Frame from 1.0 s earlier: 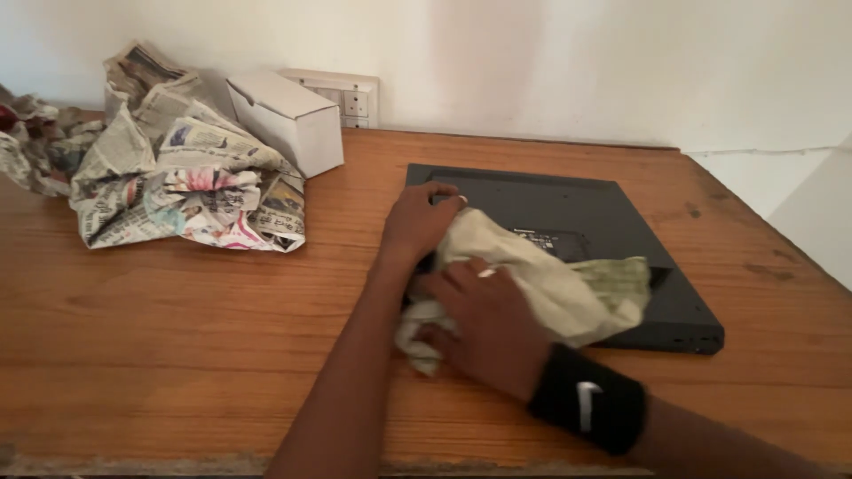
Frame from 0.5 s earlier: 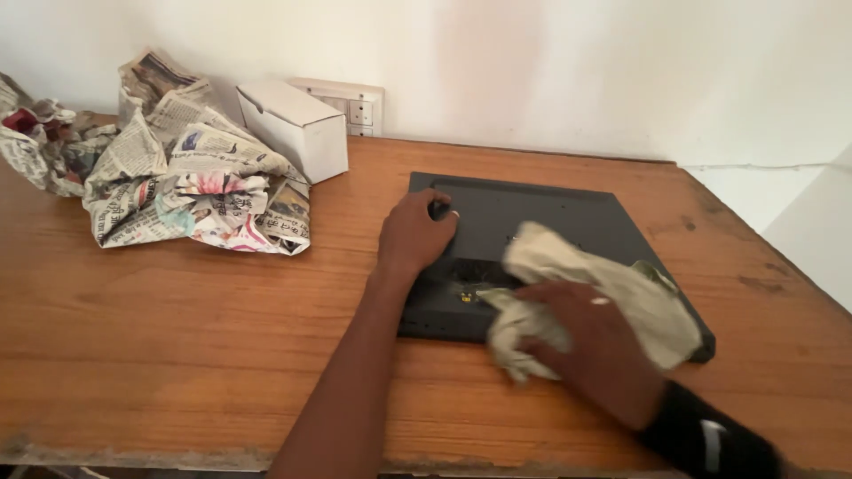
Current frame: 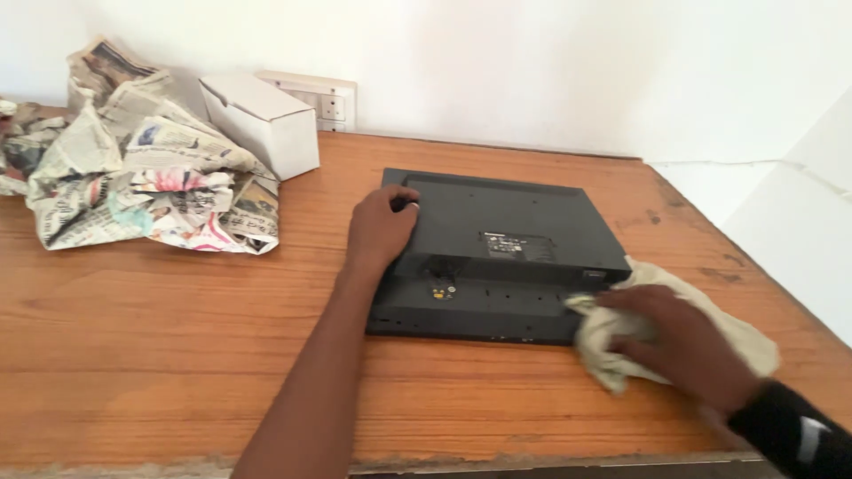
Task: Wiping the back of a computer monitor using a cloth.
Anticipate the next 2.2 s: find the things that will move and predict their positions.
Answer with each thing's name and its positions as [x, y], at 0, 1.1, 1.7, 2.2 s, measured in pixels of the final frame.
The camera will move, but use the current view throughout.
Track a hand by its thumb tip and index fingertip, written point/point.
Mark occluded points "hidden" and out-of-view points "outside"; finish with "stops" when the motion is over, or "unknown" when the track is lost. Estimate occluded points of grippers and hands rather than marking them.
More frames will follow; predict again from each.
pale green cloth: [670, 322] [670, 327] [596, 244] [513, 235]
right hand: [605, 343]/[599, 295] [612, 352]/[596, 286] [577, 257]/[577, 218] [430, 234]/[422, 207]

